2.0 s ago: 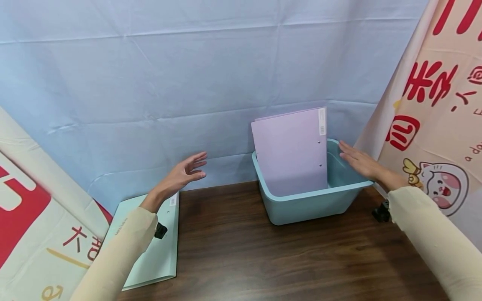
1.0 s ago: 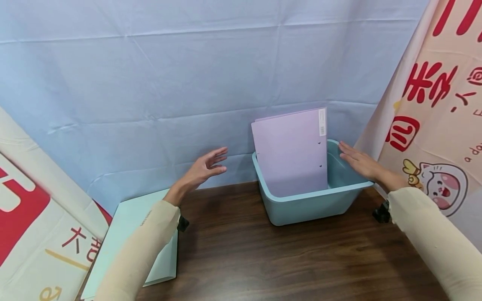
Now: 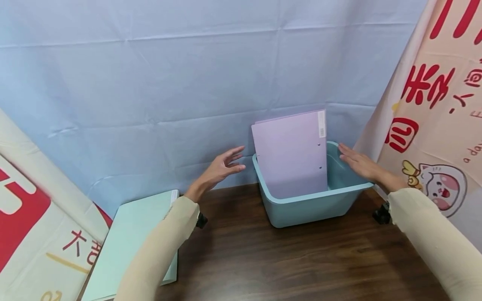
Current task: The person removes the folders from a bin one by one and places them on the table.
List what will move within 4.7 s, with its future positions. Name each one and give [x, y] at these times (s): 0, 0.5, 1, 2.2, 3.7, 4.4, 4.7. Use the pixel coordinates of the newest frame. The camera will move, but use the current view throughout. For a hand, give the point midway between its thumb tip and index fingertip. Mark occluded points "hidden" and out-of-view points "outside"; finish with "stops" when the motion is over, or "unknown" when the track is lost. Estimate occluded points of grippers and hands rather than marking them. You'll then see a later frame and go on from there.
left hand: [250, 157] [256, 153] [263, 148] [276, 143] stops

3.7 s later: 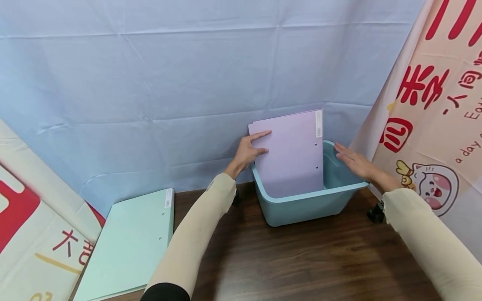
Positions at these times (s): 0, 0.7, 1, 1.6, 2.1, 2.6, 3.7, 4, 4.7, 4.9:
purple folder: [288, 158] [288, 158] [288, 155] [288, 148] [286, 142] [284, 137] [275, 123] [271, 120] [258, 112] [254, 112]
left hand: [275, 142] [275, 142] [275, 141] [271, 137] [267, 133] [264, 130] [246, 121] [241, 121] [225, 120] [220, 120]

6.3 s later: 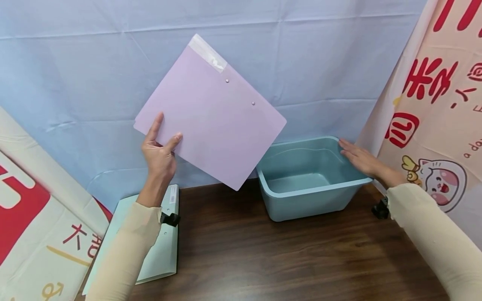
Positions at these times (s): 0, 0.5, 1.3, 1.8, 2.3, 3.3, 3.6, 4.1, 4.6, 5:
purple folder: [211, 113] [192, 119] [180, 136] [180, 148] [189, 164] [208, 192] [212, 199] [217, 208] [221, 217] [223, 219]
left hand: [178, 123] [160, 128] [149, 138] [148, 143] [160, 151] [186, 169] [190, 172] [195, 177] [201, 183] [204, 186]

